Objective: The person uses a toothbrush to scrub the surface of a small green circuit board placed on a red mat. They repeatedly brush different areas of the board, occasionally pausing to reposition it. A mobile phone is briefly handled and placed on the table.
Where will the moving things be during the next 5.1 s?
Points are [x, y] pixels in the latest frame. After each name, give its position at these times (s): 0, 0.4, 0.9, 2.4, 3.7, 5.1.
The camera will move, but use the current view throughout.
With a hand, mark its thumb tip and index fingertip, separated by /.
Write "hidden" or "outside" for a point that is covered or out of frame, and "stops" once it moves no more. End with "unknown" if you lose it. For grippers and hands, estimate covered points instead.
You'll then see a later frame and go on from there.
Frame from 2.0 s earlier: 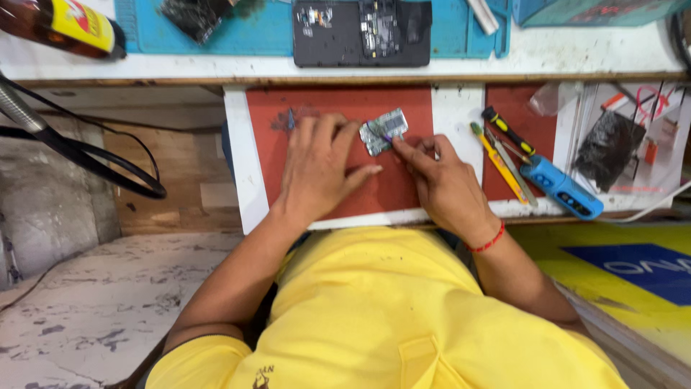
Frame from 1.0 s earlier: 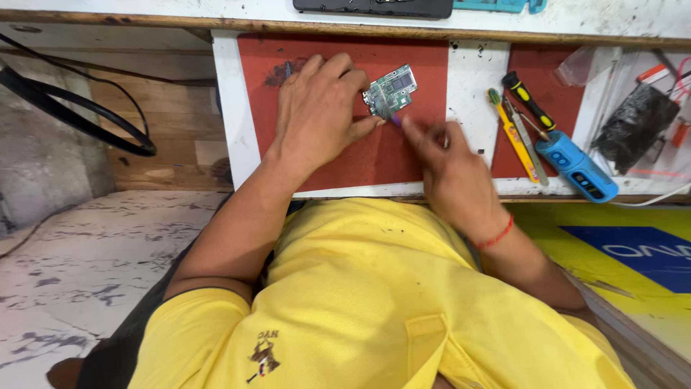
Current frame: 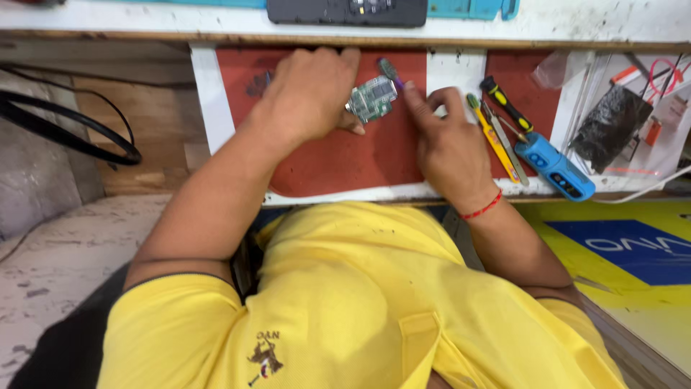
small green circuit board: [371, 98] [371, 102] [367, 104] [359, 79] [351, 91] [355, 77]
purple and teal toothbrush: [403, 85] [406, 90] [395, 104] [349, 104] [365, 99] [355, 101]
left hand: [357, 135]/[338, 74] [356, 140]/[339, 73] [350, 140]/[336, 76] [350, 124]/[339, 49] [349, 126]/[339, 83] [342, 102]/[328, 69]
right hand: [427, 132]/[403, 93] [432, 135]/[405, 96] [427, 146]/[400, 108] [396, 140]/[360, 106] [396, 135]/[372, 105] [385, 127]/[359, 97]

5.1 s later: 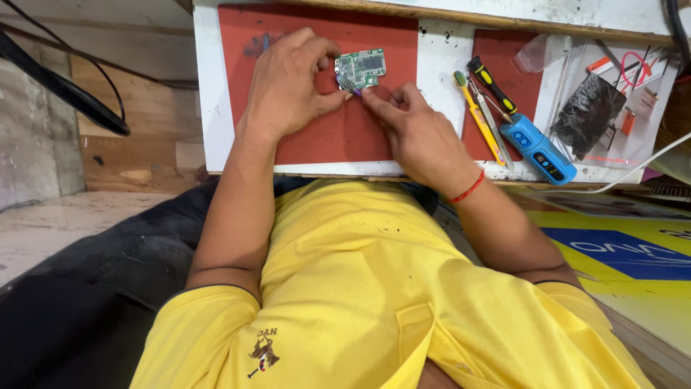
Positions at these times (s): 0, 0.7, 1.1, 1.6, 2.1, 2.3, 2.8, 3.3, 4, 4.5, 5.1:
purple and teal toothbrush: [358, 93] [348, 97] [380, 79] [362, 101] [367, 98] [366, 104] [374, 98] [373, 92] [357, 92] [351, 91] [382, 75]
left hand: [345, 94]/[333, 60] [352, 110]/[340, 51] [345, 111]/[335, 64] [348, 106]/[336, 54] [352, 111]/[340, 66] [349, 109]/[337, 74] [350, 104]/[332, 70] [352, 103]/[334, 68] [350, 102]/[331, 63] [347, 100]/[328, 60] [344, 107]/[325, 66]
right hand: [388, 119]/[363, 88] [389, 128]/[355, 96] [410, 117]/[382, 83] [395, 135]/[370, 100] [396, 125]/[372, 93] [401, 137]/[373, 104] [403, 129]/[380, 96] [408, 128]/[378, 91] [391, 119]/[363, 86] [386, 120]/[361, 91] [407, 109]/[383, 75]

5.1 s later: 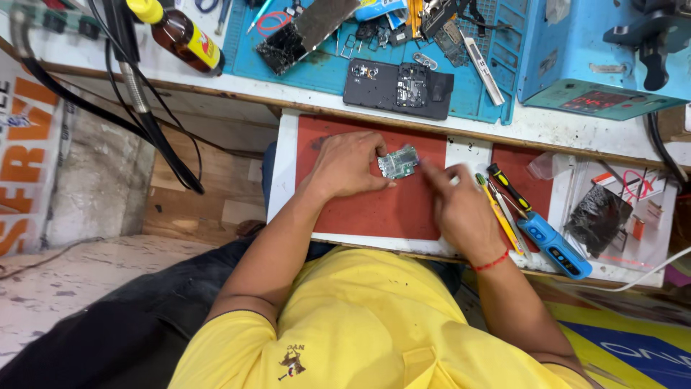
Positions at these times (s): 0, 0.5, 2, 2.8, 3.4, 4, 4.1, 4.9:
purple and teal toothbrush: [421, 164] [431, 157] [418, 170] [415, 163] [403, 175] [425, 170] [411, 186] [463, 167]
right hand: [439, 192]/[422, 164] [438, 187]/[428, 159] [427, 189]/[416, 167] [435, 194]/[419, 168] [430, 197]/[412, 172] [438, 206]/[423, 180] [440, 206]/[420, 177] [468, 182]/[471, 157]

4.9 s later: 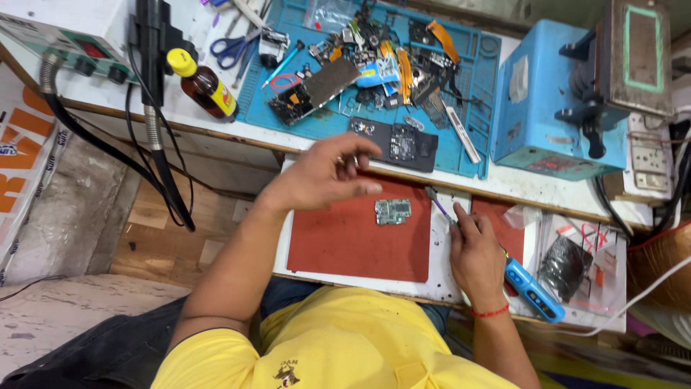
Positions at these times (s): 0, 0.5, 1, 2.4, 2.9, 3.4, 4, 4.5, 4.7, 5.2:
purple and teal toothbrush: [446, 214] [423, 218] [421, 208] [399, 229] [393, 222] [401, 213] [404, 211] [397, 215] [398, 215] [405, 210]
left hand: [372, 193]/[374, 160] [390, 225]/[390, 196] [393, 223]/[389, 199] [394, 230]/[388, 206] [390, 225]/[384, 196] [397, 222]/[385, 195] stops
right hand: [451, 227]/[452, 205] [434, 239]/[426, 218] [432, 237]/[421, 214] [429, 254]/[411, 226] [421, 244]/[401, 216] [427, 235]/[409, 207] [427, 235]/[413, 210] [422, 237]/[405, 211] [426, 237]/[410, 210] [428, 234]/[413, 207]

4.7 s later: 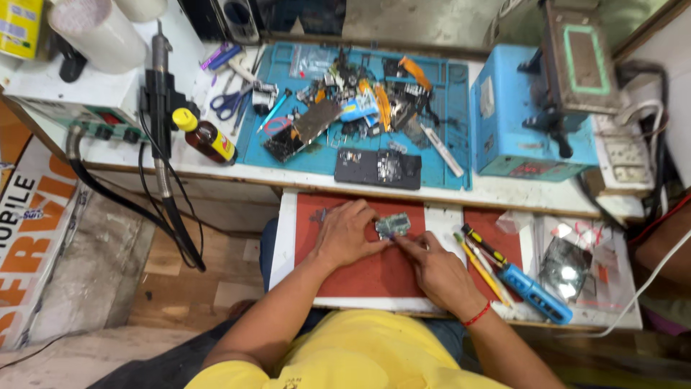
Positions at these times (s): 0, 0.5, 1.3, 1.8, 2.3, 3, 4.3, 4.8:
purple and teal toothbrush: [393, 237] [399, 232] [402, 247] [394, 238] [394, 233] [410, 216] [413, 232] [415, 236]
right hand: [423, 256]/[404, 230] [424, 252]/[406, 227] [423, 264]/[407, 240] [419, 261]/[403, 237] [414, 252]/[397, 228] [421, 245]/[408, 223] [419, 247]/[416, 235] [414, 243]/[418, 231]

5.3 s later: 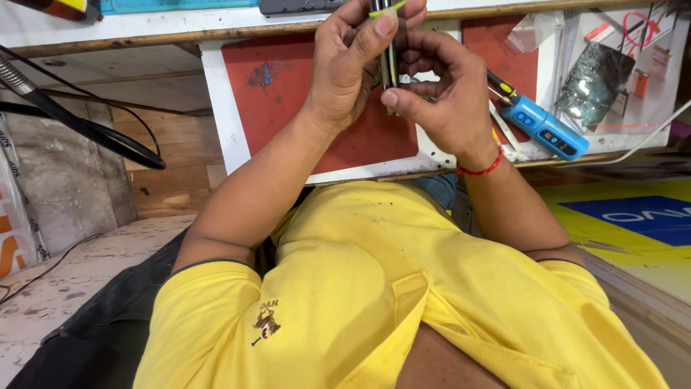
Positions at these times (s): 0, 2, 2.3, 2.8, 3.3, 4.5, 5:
purple and teal toothbrush: hidden [423, 78] [423, 78] [423, 78] [399, 85] [362, 92] [372, 91]
black phone bundle with green rubber band: [385, 38] [655, 100] [625, 110] [631, 82] stops
left hand: [382, 21]/outside [390, 92]/[384, 79] [384, 95]/[377, 83] [366, 96]/[345, 55] [363, 94]/[342, 60] [361, 95]/[340, 42] [369, 96]/[355, 54]
right hand: [382, 95]/[398, 36] [625, 108]/[645, 107] [601, 133]/[622, 126] [584, 97]/[594, 91] [409, 95]/[403, 81] [402, 111]/[371, 81] [414, 109]/[388, 78]

